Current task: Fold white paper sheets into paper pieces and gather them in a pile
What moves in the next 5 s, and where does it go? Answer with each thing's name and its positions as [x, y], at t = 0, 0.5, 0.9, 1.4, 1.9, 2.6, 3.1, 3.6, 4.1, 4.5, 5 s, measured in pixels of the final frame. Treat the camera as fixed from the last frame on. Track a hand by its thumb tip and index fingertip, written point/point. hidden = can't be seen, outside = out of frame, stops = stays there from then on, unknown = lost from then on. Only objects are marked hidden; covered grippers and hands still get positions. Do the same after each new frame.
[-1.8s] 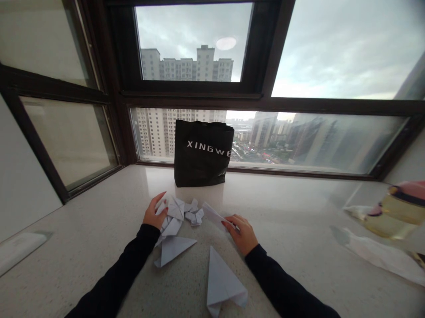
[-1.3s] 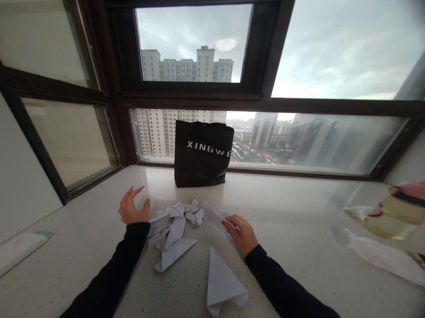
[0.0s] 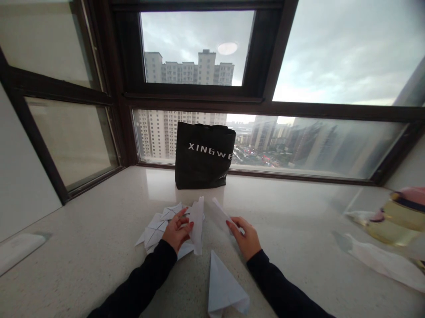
white folded paper boat: [222, 215] [206, 233] [206, 237] [208, 237] [208, 239] [208, 238] [209, 239] [231, 220] [241, 205] stops
white paper airplane: [224, 287] [224, 287] [224, 287] [224, 287] [224, 287] [224, 287] [224, 287] [224, 287] [224, 287] [224, 287] [221, 268]
white folded paper square: [155, 231] [155, 231] [155, 231] [155, 231] [155, 231] [155, 231] [155, 231] [155, 231] [155, 231] [162, 232] [173, 234]
left hand: [193, 223]/[187, 209] [206, 241]/[200, 229] [207, 251]/[202, 234] [202, 242]/[202, 239] [204, 240]/[204, 232] [201, 236]/[199, 238] [199, 238]/[199, 240] [201, 238]/[201, 223] [204, 244]/[206, 241] [203, 245]/[205, 243] [172, 227]/[170, 213]
right hand: [229, 222]/[227, 224] [214, 237]/[213, 238] [212, 241]/[210, 242] [215, 239]/[213, 243] [214, 241]/[210, 240] [215, 238]/[211, 235] [216, 237]/[213, 232] [241, 218]/[241, 221] [250, 204]/[249, 202] [222, 249]/[223, 236] [225, 249]/[218, 239]

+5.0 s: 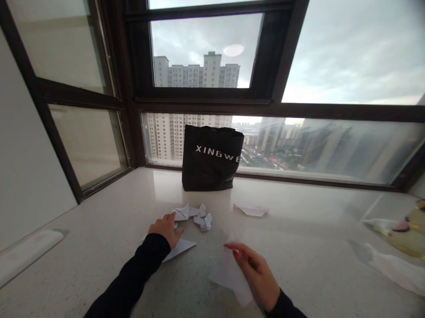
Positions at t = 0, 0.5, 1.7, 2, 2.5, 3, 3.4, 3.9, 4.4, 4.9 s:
white paper airplane: [231, 272] [229, 252] [242, 266] [230, 282] [234, 287] [233, 285] [229, 271] [227, 269] [227, 284] [225, 286]
white paper airplane: [179, 248] [179, 248] [195, 217] [217, 265] hidden hidden hidden hidden hidden hidden
white paper airplane: hidden hidden hidden [160, 225] [160, 225] [160, 225] [160, 225] [161, 223] [222, 259] hidden
white folded paper square: [179, 234] [195, 238] [200, 262] stops
left hand: [180, 228]/[178, 214] [178, 205]/[179, 195] [185, 204]/[180, 194] [216, 236]/[213, 234] [230, 253]/[229, 248] [227, 250]/[228, 249] [207, 235]/[210, 234] [162, 219]/[154, 221] [210, 237]/[212, 263] [211, 240]/[219, 284]
right hand: [234, 253]/[226, 243] [252, 240]/[230, 242] [247, 242]/[237, 237] [237, 265]/[234, 250] [230, 260]/[234, 262] [229, 259]/[234, 257] [229, 254]/[232, 267] [229, 254]/[231, 265] [226, 271]/[223, 270] [223, 270]/[222, 268]

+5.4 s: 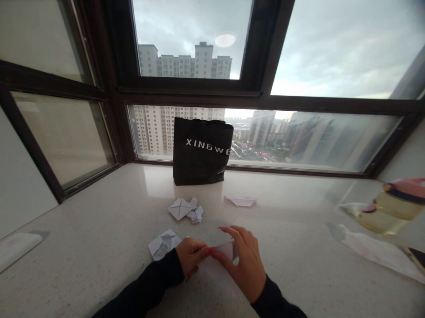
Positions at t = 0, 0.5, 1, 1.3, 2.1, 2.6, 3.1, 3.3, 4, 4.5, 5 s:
white paper airplane: [219, 263] [229, 274] [251, 219] [249, 214] stops
white folded paper square: [179, 208] [179, 208] [179, 208] [179, 208] [181, 208] [186, 202] [218, 246] [217, 243] [215, 251] [214, 246] [213, 246]
white folded paper square: [163, 245] [163, 245] [163, 245] [163, 245] [163, 245] [163, 245] [163, 245] [163, 245] [187, 235] [201, 249] hidden
left hand: [213, 247]/[209, 265] [223, 259]/[220, 236] [211, 249]/[212, 245] [213, 252]/[209, 254] [184, 224]/[184, 221] [180, 213]/[184, 210] [205, 238]/[203, 240] [181, 224]/[179, 222] [188, 219]/[188, 212] [206, 243]/[210, 238] [198, 228]/[210, 235]
right hand: [216, 251]/[219, 233] [225, 257]/[224, 260] [252, 213]/[259, 217] [251, 211]/[257, 211] [218, 242]/[219, 230] [218, 245]/[216, 232] [218, 241]/[219, 249] [219, 239]/[219, 245] [223, 246]/[221, 254] [219, 244]/[217, 244] [216, 243]/[216, 250]

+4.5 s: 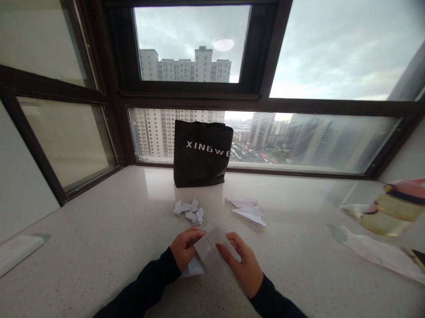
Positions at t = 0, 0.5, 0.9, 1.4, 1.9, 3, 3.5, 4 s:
white folded paper square: [215, 248] [214, 248] [215, 248] [212, 240] [215, 240] [209, 256] [228, 244] [250, 230]
white folded paper square: [193, 268] [193, 268] [193, 268] [193, 268] [188, 260] [208, 250] hidden hidden
left hand: [207, 245]/[211, 240] [199, 230]/[211, 237] [210, 249]/[215, 240] [206, 240]/[203, 220] [187, 253]/[180, 239] [209, 250]/[205, 236] [205, 241]/[203, 230] [205, 245]/[206, 240]
right hand: [220, 246]/[219, 246] [217, 246]/[217, 253] [216, 245]/[218, 251] [220, 239]/[222, 248] [224, 237]/[229, 250] [218, 245]/[221, 236] [236, 243]/[245, 250] [257, 232]/[263, 229]

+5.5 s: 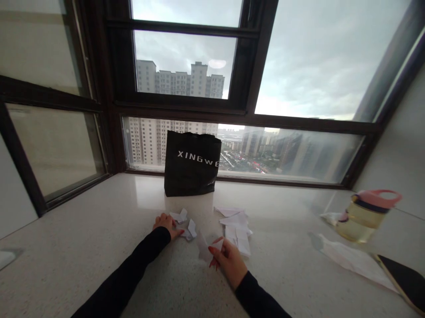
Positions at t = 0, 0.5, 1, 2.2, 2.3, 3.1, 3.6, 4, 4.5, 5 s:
small white origami piece: [209, 247] [209, 247] [202, 253] [203, 253] [202, 255] [204, 256] [206, 251] [205, 252] [201, 255] [204, 257]
small white origami piece: [189, 231] [189, 227] [197, 249] hidden hidden hidden hidden hidden hidden hidden
small white origami piece: [179, 216] [179, 216] [179, 216] [179, 216] [179, 216] [179, 216] [180, 214] [184, 212] [193, 257] hidden
left hand: [182, 232]/[175, 226] [188, 237]/[182, 230] [190, 263]/[201, 251] [198, 252]/[197, 252] [198, 254]/[198, 254] [197, 261]/[199, 262] [182, 217]/[182, 214] [184, 222]/[182, 216] [193, 269]/[201, 259] [198, 262]/[198, 265]
right hand: [210, 246]/[213, 250] [211, 246]/[216, 254] [207, 252]/[207, 251] [205, 258]/[204, 258] [205, 261]/[205, 259] [205, 262]/[206, 261] [208, 259]/[208, 261] [208, 261]/[207, 261] [205, 266]/[209, 269] [205, 263]/[206, 256]

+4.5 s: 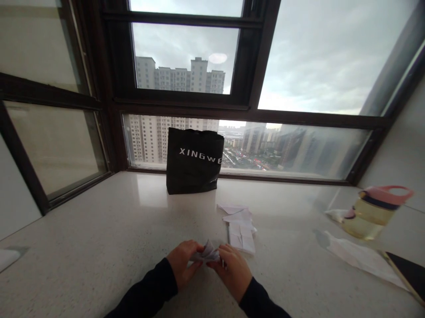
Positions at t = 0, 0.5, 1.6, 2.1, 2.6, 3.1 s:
small white origami piece: [206, 254] [209, 255] [206, 254] [247, 272] [211, 259] [262, 294]
left hand: [198, 267]/[206, 257] [203, 261]/[203, 263] [203, 247]/[200, 242] [204, 254]/[206, 253] [218, 274]/[213, 279] [220, 274]/[221, 265]
right hand: [209, 264]/[214, 267] [209, 262]/[211, 254] unknown

